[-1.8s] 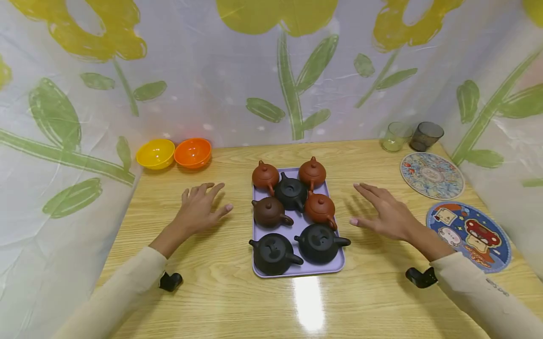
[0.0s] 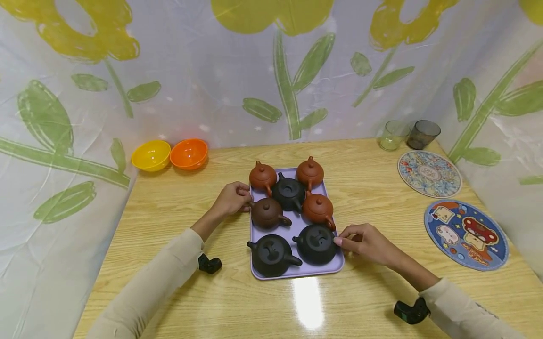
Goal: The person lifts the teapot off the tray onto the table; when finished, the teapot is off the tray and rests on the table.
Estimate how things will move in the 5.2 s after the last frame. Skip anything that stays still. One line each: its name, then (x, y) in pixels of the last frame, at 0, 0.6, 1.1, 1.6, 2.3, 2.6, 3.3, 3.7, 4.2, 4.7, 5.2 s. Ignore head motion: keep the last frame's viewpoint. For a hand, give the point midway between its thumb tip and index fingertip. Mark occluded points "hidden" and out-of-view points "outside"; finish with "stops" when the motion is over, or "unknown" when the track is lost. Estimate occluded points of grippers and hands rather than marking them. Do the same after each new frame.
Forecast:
black clay teapot: (316, 244) (318, 246) (321, 245) (334, 223) (347, 189) (350, 180) (346, 170) (342, 166) (337, 163) stops
right hand: (329, 242) (331, 244) (336, 241) (348, 219) (361, 187) (362, 178) (356, 167) (350, 162) (346, 160) (343, 156) (349, 154)

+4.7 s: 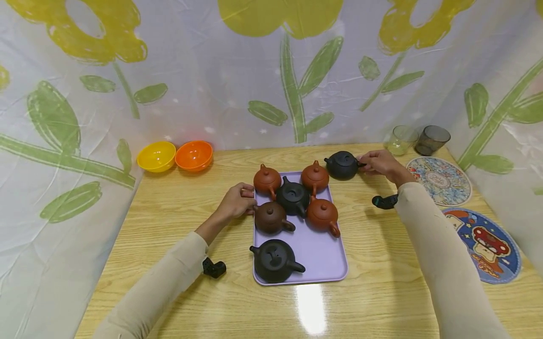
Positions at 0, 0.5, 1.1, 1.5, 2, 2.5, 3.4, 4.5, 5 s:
red clay teapot: (322, 214) (322, 214) (322, 214) (322, 214) (322, 214) (322, 213) (323, 216) (335, 212) (342, 208)
right hand: (349, 161) (355, 158) (359, 168) (341, 196) (326, 224) (322, 230) (327, 228) (345, 218) (352, 210)

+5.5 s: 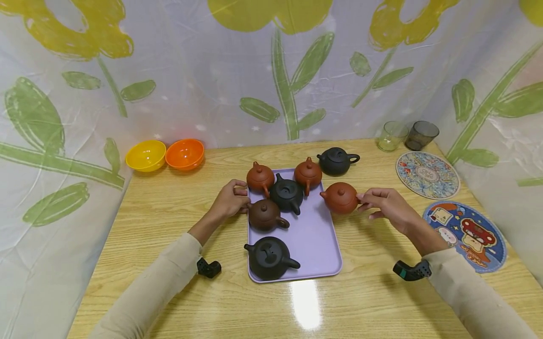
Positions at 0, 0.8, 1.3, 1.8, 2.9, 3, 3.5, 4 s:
red clay teapot: (341, 198) (345, 189) stops
right hand: (350, 200) (351, 186) (350, 181) (351, 180) (361, 169) (360, 169) (340, 186) (310, 221)

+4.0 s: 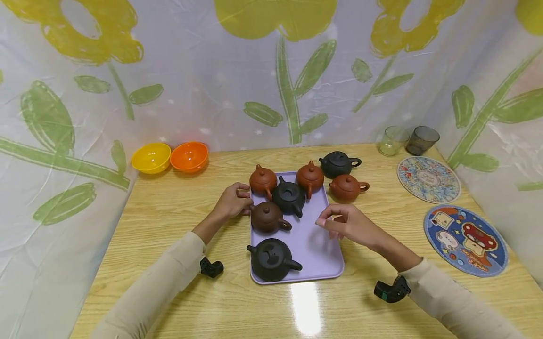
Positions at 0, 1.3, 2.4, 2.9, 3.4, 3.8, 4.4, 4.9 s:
black clay teapot: (271, 260) (271, 260) (286, 249) (303, 243) (322, 232) (336, 223) (350, 218) (353, 217)
right hand: (312, 222) (284, 268) (303, 254) (320, 245) (338, 233) (352, 224) (364, 217) (366, 216)

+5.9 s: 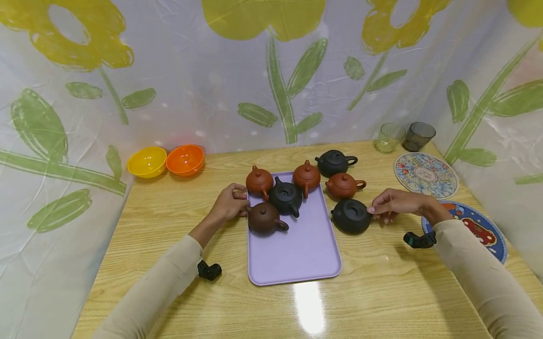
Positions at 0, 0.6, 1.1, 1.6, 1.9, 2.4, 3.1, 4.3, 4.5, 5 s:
dark brown clay teapot: (264, 218) (264, 218) (264, 218) (264, 218) (264, 218) (264, 218) (264, 218) (266, 223) (269, 227) (278, 235)
right hand: (364, 214) (364, 203) (365, 188) (329, 205) (308, 217) (285, 227) (273, 226) (272, 234) (275, 235) (289, 242)

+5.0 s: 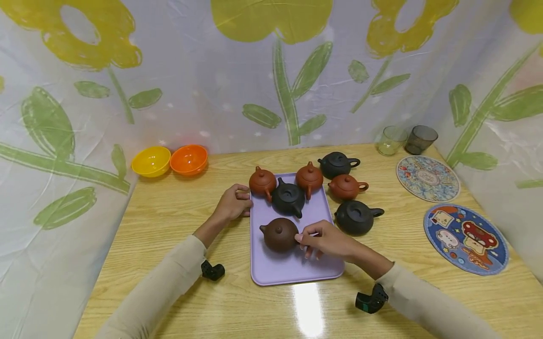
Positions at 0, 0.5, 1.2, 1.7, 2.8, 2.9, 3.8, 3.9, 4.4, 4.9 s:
dark brown clay teapot: (281, 235) (300, 245) (334, 254) (354, 256) (364, 253) stops
right hand: (292, 243) (316, 249) (351, 254) (371, 255) (376, 249) (377, 250) (370, 215) (364, 211) (323, 197) (296, 201)

